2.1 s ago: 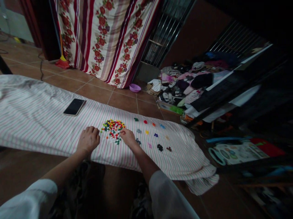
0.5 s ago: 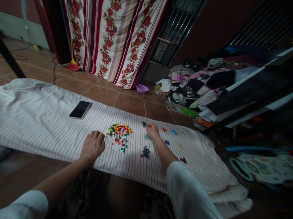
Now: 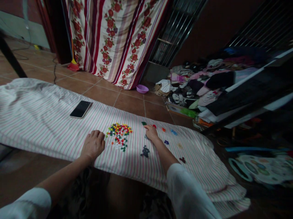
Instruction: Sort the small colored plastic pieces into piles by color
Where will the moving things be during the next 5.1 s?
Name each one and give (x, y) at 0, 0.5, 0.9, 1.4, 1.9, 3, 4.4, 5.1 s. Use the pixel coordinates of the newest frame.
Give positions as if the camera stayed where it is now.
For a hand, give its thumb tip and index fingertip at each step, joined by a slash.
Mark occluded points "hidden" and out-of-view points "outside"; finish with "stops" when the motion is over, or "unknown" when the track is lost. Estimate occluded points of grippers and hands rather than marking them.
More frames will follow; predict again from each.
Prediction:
small dark gray plastic piece: hidden hidden hidden hidden (114, 131) (151, 154) (140, 148) hidden
right hand: (148, 130)/(143, 128) (140, 129)/(136, 128) (121, 132)/(117, 132) (112, 133)/(110, 132) (114, 132)/(112, 132) (152, 156)/(149, 153) (140, 148)/(138, 148) (140, 148)/(137, 147)

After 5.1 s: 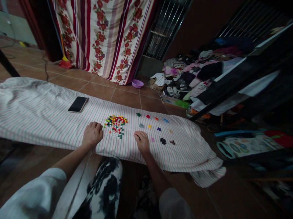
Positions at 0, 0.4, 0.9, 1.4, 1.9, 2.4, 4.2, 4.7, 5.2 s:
small black plastic piece: hidden hidden hidden hidden (108, 122) (119, 125) (161, 139) (164, 141) (164, 141)
right hand: (135, 135)/(133, 135) (138, 133)/(136, 130) (114, 127)/(112, 126) (110, 123)/(107, 124) (108, 122)/(106, 122) (120, 125)/(119, 127) (161, 141)/(159, 137) (168, 140)/(165, 137) (168, 141)/(165, 138)

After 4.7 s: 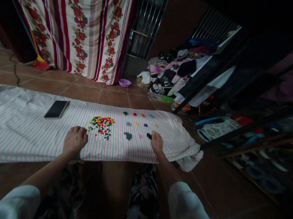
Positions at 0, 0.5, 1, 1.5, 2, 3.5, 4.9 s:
small dark gray plastic piece: hidden hidden hidden hidden hidden (93, 123) (125, 129)
right hand: (154, 134)/(151, 132) (154, 135)/(152, 132) (150, 130)/(148, 128) (113, 128)/(109, 128) (108, 120)/(104, 120) (94, 124)/(94, 123) (127, 130)/(124, 129)

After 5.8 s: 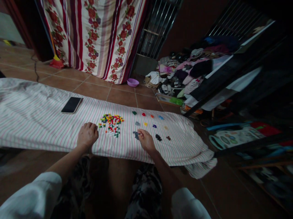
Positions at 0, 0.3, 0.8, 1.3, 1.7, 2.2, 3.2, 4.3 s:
small light gray plastic piece: hidden hidden hidden hidden hidden (110, 123) (139, 121) (139, 122)
right hand: (140, 136)/(137, 131) (141, 135)/(137, 131) (132, 130)/(130, 130) (113, 126)/(111, 126) (111, 123)/(111, 125) (111, 123)/(111, 124) (141, 122)/(138, 121) (142, 124)/(138, 121)

